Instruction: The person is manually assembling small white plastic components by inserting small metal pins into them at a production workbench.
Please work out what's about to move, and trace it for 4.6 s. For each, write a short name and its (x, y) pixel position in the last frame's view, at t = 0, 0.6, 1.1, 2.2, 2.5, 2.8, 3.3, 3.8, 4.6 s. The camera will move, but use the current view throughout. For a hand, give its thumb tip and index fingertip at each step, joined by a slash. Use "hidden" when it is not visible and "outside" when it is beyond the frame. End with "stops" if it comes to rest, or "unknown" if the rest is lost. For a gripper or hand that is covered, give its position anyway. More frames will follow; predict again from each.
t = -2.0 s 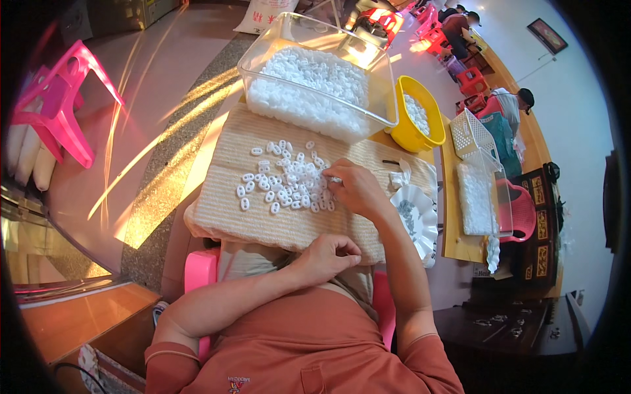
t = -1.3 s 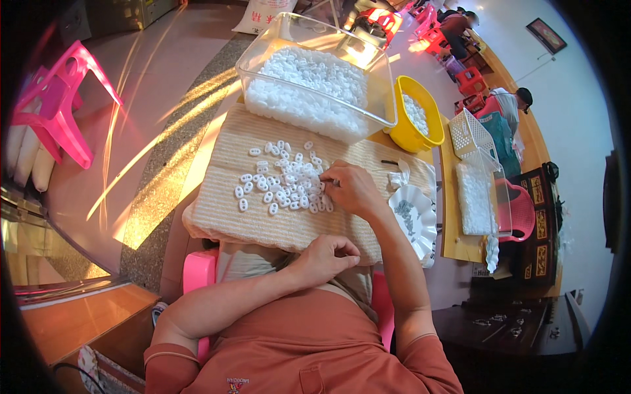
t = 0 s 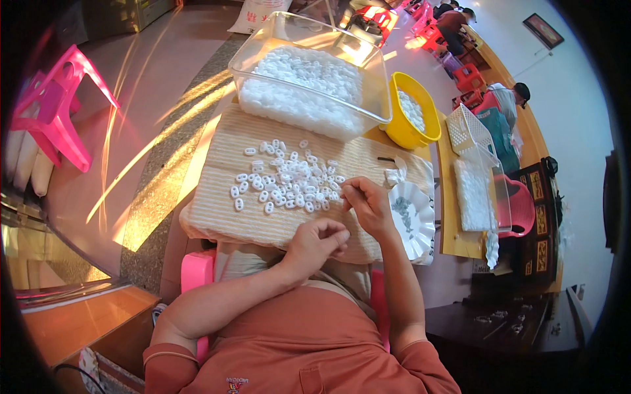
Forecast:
small white oval plastic component: (342, 194) (341, 223) (342, 227) (338, 226) (342, 229) (343, 231) stops
left hand: (346, 235)/(347, 235) (334, 218)/(338, 220) (337, 224)/(334, 226) (334, 225)/(336, 218) (338, 230)/(339, 224) (337, 233)/(339, 226) stops
right hand: (347, 189)/(344, 191) (347, 218)/(342, 218) (348, 228)/(340, 221) (373, 231)/(376, 225) (417, 231)/(417, 225) (414, 232)/(415, 226) (414, 229)/(414, 227) (414, 230)/(414, 225) (399, 230)/(396, 227)

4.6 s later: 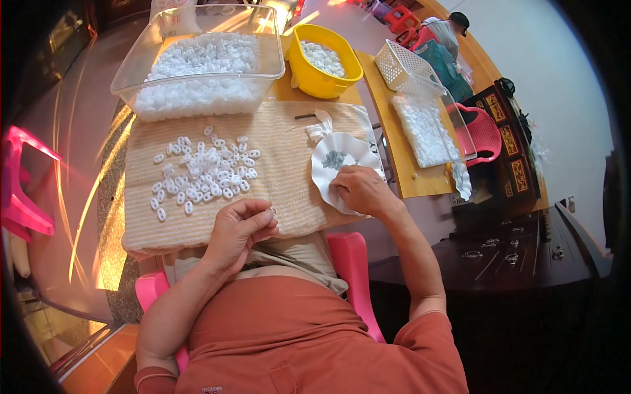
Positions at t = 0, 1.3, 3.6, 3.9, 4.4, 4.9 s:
small white oval plastic component: (273, 211) (255, 198) (263, 202) (263, 202) (267, 206) (288, 224)
small metal pin: hidden hidden (352, 185) (354, 182) (353, 182) (323, 206)
left hand: (267, 213)/(268, 207) (249, 198)/(249, 192) (258, 205)/(259, 198) (258, 205)/(258, 198) (262, 211)/(264, 205) (281, 225)/(286, 222)
right hand: (342, 187)/(337, 185) (360, 184)/(359, 178) (356, 191)/(356, 188) (359, 188)/(357, 185) (356, 186)/(355, 185) (328, 210)/(325, 207)

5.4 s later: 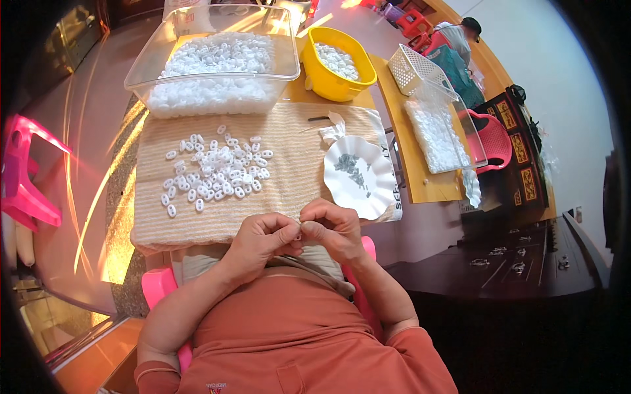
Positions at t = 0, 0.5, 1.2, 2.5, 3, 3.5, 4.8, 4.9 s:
right hand: (306, 225)/(303, 223) (303, 225)/(299, 222) (304, 228)/(296, 229) (305, 237)/(300, 234) (305, 229)/(298, 236) (303, 230)/(297, 236) (303, 233)/(300, 228) (303, 234)/(301, 229)

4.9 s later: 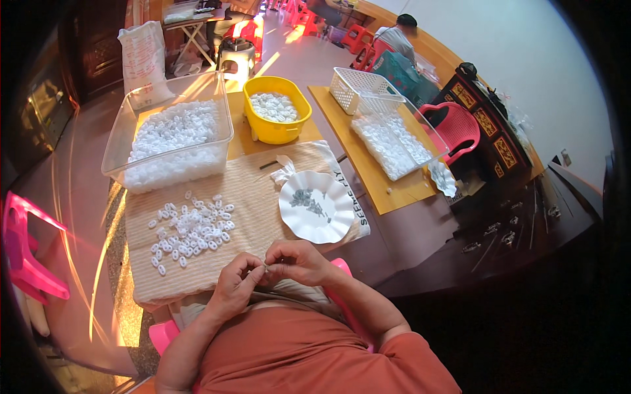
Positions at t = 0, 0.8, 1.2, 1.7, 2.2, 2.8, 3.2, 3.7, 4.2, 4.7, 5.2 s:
small white oval plastic component: (265, 266) (263, 266) (262, 263) (260, 263) (258, 265) (256, 270) (256, 268) (254, 262) (251, 261) stops
small metal pin: hidden (316, 218) (263, 262) (261, 261) (263, 256) (262, 258) (262, 256) (258, 259) hidden hidden hidden
left hand: (262, 269)/(263, 269) (260, 265)/(262, 268) (258, 264)/(262, 265) (255, 263)/(260, 265) (253, 267)/(253, 261) (252, 271)/(250, 266) (252, 270)/(252, 265) (248, 268)/(250, 261) (246, 266)/(248, 258) stops
right hand: (271, 269)/(270, 265) (318, 224)/(318, 219) (269, 265)/(265, 258) (267, 263)/(262, 260) (269, 256)/(266, 254) (269, 257)/(267, 253) (268, 257)/(266, 253) (266, 259)/(264, 256) (261, 258)/(261, 255) stops

